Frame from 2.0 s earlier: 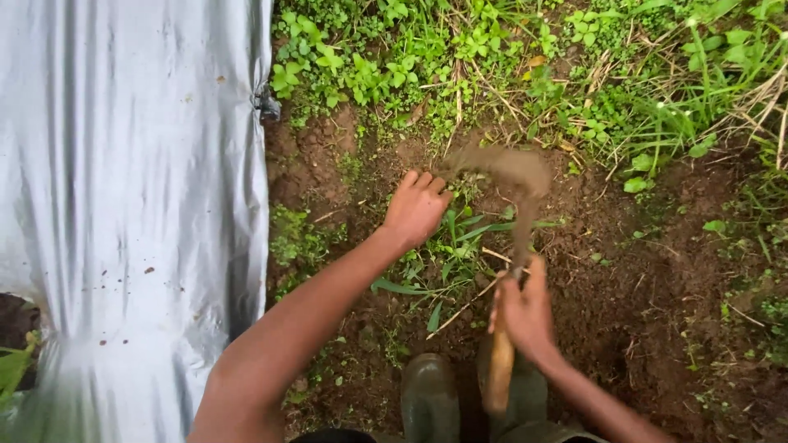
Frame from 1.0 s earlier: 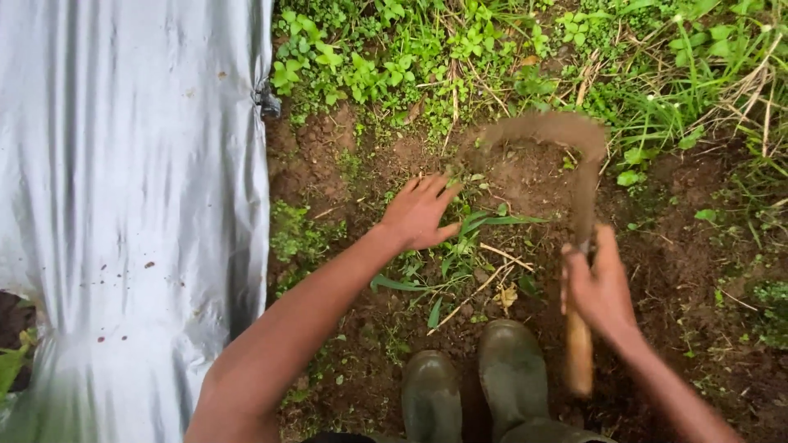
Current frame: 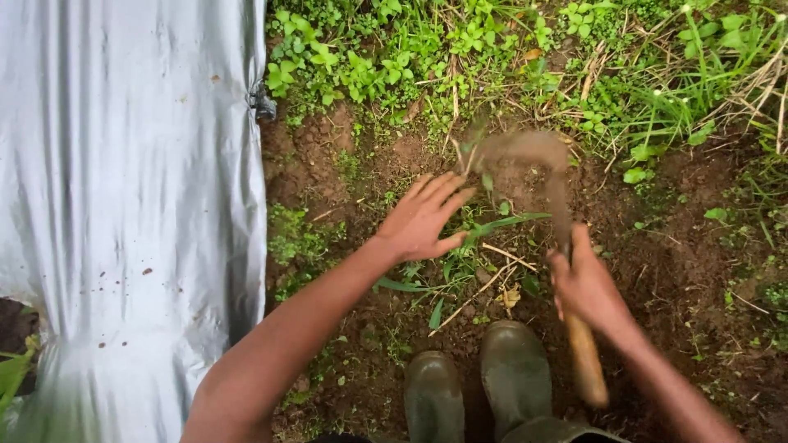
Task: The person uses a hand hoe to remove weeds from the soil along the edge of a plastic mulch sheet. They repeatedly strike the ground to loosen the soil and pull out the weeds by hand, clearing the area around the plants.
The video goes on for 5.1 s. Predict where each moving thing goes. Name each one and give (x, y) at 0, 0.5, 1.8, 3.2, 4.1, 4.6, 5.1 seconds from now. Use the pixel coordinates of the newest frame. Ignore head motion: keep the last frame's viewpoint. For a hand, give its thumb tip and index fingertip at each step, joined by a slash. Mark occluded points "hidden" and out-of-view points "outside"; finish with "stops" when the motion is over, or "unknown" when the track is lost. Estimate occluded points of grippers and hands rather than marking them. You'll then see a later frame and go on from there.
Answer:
hand hoe with curved blade and wooden handle: (565, 249) (588, 244) (534, 177) (552, 177) (546, 177) (543, 187) (546, 164)
left hand: (470, 236)/(474, 192) (465, 244)/(459, 203) (455, 229)/(453, 199) (454, 224)/(449, 201) stops
right hand: (554, 254)/(559, 238) (581, 258)/(577, 239) (529, 177)/(529, 173) (545, 176)/(545, 167) (539, 171)/(536, 165) (537, 187)/(535, 176) (537, 163)/(538, 156)

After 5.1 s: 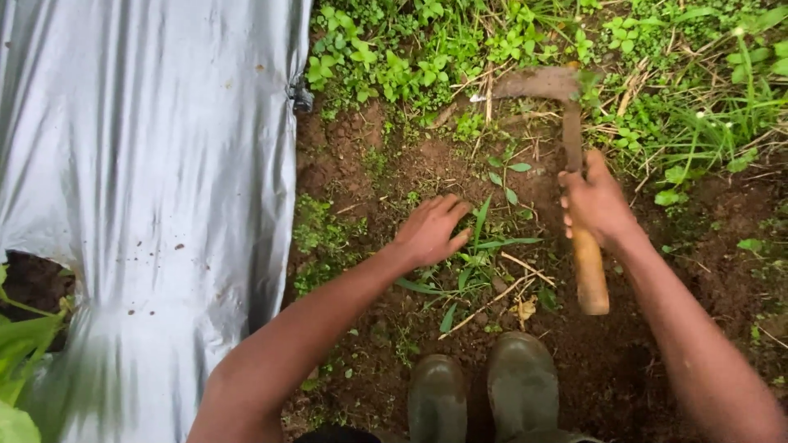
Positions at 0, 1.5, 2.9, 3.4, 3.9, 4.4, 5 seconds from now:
hand hoe with curved blade and wooden handle: (575, 176) (546, 247) (585, 208) (579, 209) (597, 213) (596, 216) (593, 236)
left hand: (470, 231)/(468, 207) (473, 214)/(476, 173) (464, 223)/(456, 209) (460, 223)/(454, 208) (462, 220)/(456, 210) (459, 223)/(456, 207) (457, 224)/(457, 208)
right hand: (566, 173)/(567, 167) (538, 246)/(536, 234) (580, 206)/(575, 195) (574, 201)/(578, 188) (586, 206)/(588, 200) (589, 216)/(584, 209) (584, 230)/(586, 216)

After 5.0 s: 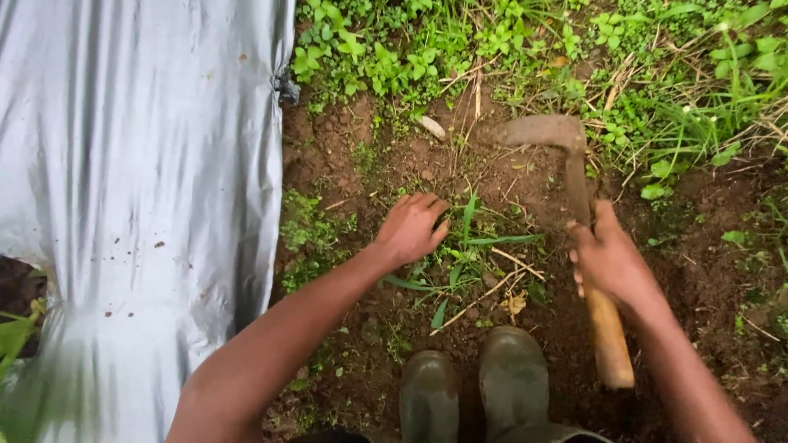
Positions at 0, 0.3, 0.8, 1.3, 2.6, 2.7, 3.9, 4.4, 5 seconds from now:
hand hoe with curved blade and wooden handle: (584, 231) (589, 256) (592, 257) (566, 277) (562, 205) (565, 183) (553, 209) (557, 285) (543, 258)
left hand: (448, 222)/(447, 205) (448, 222)/(447, 204) (447, 222)/(446, 205) (467, 229)/(477, 189) (473, 232)/(461, 214) (473, 233)/(461, 213) (471, 232)/(458, 212) (472, 260)/(472, 222) (457, 282)/(446, 233)
right hand: (575, 226)/(577, 211) (575, 250)/(577, 242) (580, 248)/(582, 240) (556, 277)/(550, 265) (553, 201)/(549, 197) (556, 185)/(557, 174) (543, 213)/(541, 206) (553, 296)/(548, 284) (542, 268)/(531, 256)

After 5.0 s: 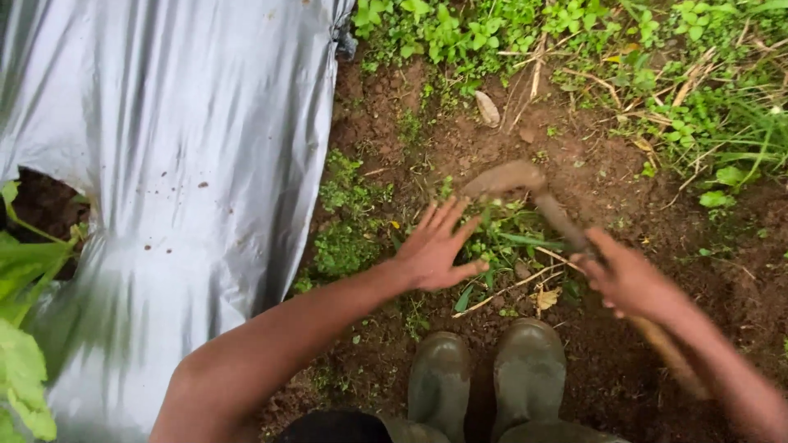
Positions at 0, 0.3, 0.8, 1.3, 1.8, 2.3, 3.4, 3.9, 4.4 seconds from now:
hand hoe with curved blade and wooden handle: (584, 252) (576, 189) (597, 219) (560, 271) (614, 209) (621, 195) outside outside outside
left hand: (491, 264)/(483, 214) (492, 265)/(483, 215) (502, 268)/(490, 216) (489, 245)/(487, 197) (487, 208)/(479, 168) (540, 121)/(530, 89) outside outside outside
right hand: (582, 262)/(570, 248) (566, 194)/(567, 192) (587, 222)/(586, 212) (554, 270)/(545, 259) (605, 218)/(603, 213) (610, 197)/(609, 172) outside outside outside

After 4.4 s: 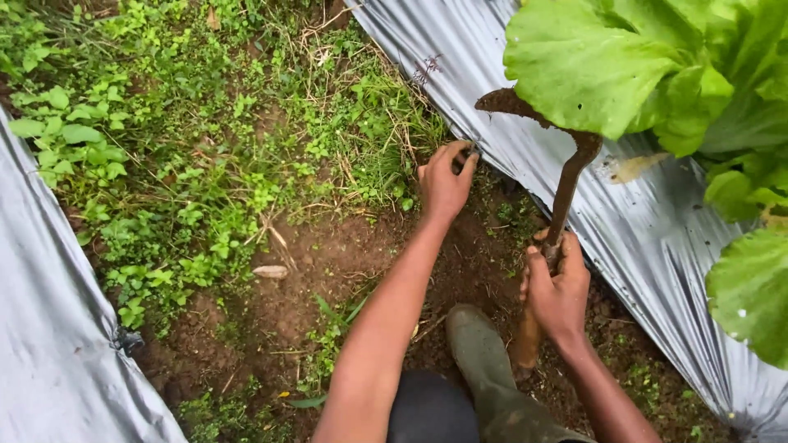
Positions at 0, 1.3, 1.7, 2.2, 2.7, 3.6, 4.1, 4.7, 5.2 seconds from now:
hand hoe with curved blade and wooden handle: (558, 225) (469, 339) (470, 358) stops
small bamboo peg: hidden (462, 154) (463, 148) (460, 131) (457, 136) (457, 141) (461, 138) (456, 137) (451, 125)
silver plastic mulch sheet: (622, 197) (590, 187) (599, 183) (598, 170) (590, 174) stops
left hand: (474, 157)/(469, 147) (456, 148)/(468, 146) (463, 143)/(470, 136) (464, 140)/(464, 118) (459, 145)/(463, 132) (462, 151)/(461, 132) (460, 148)/(465, 139) (459, 142)/(461, 133) (446, 122)/(433, 120)
right hand: (537, 249)/(535, 238) (491, 358)/(473, 349) (484, 166)/(472, 142) (486, 140)/(478, 126) (481, 131)/(482, 130) (477, 131)/(474, 123) (489, 130)/(482, 128) (482, 128)/(480, 127) (484, 134)/(480, 137)

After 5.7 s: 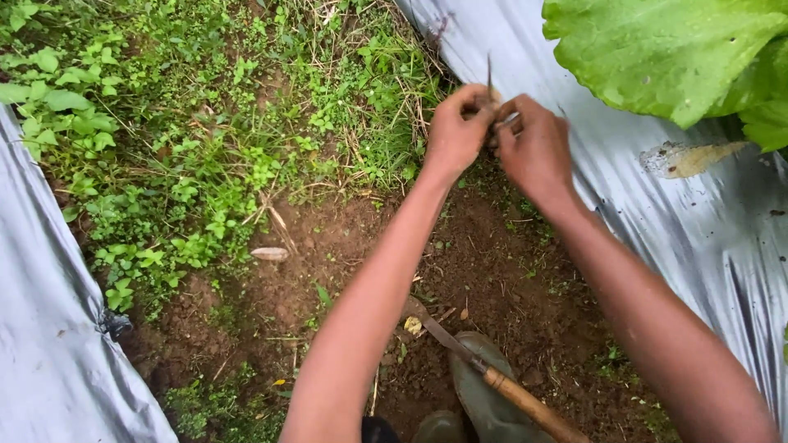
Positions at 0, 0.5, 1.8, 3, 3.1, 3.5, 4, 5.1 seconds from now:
small bamboo peg: (490, 89) (493, 99) (488, 119) (497, 111) (500, 115) (497, 113) (493, 111) (503, 124)
silver plastic mulch sheet: (634, 166) (644, 167) (637, 171) (643, 167) (642, 168) (642, 168) (643, 172) (649, 172)
left hand: (496, 111)/(502, 109) (500, 117)/(504, 104) (488, 133)/(490, 125) (494, 132)/(498, 124) (495, 131)/(497, 122) (493, 130)/(499, 118) (495, 134)/(494, 127) (466, 129)/(454, 101)
right hand: (506, 130)/(495, 121) (492, 91)/(492, 74) (496, 130)/(499, 129) (501, 116)/(503, 105) (508, 116)/(508, 108) (499, 118)/(499, 112) (498, 126)/(499, 119) (484, 379)/(472, 356)

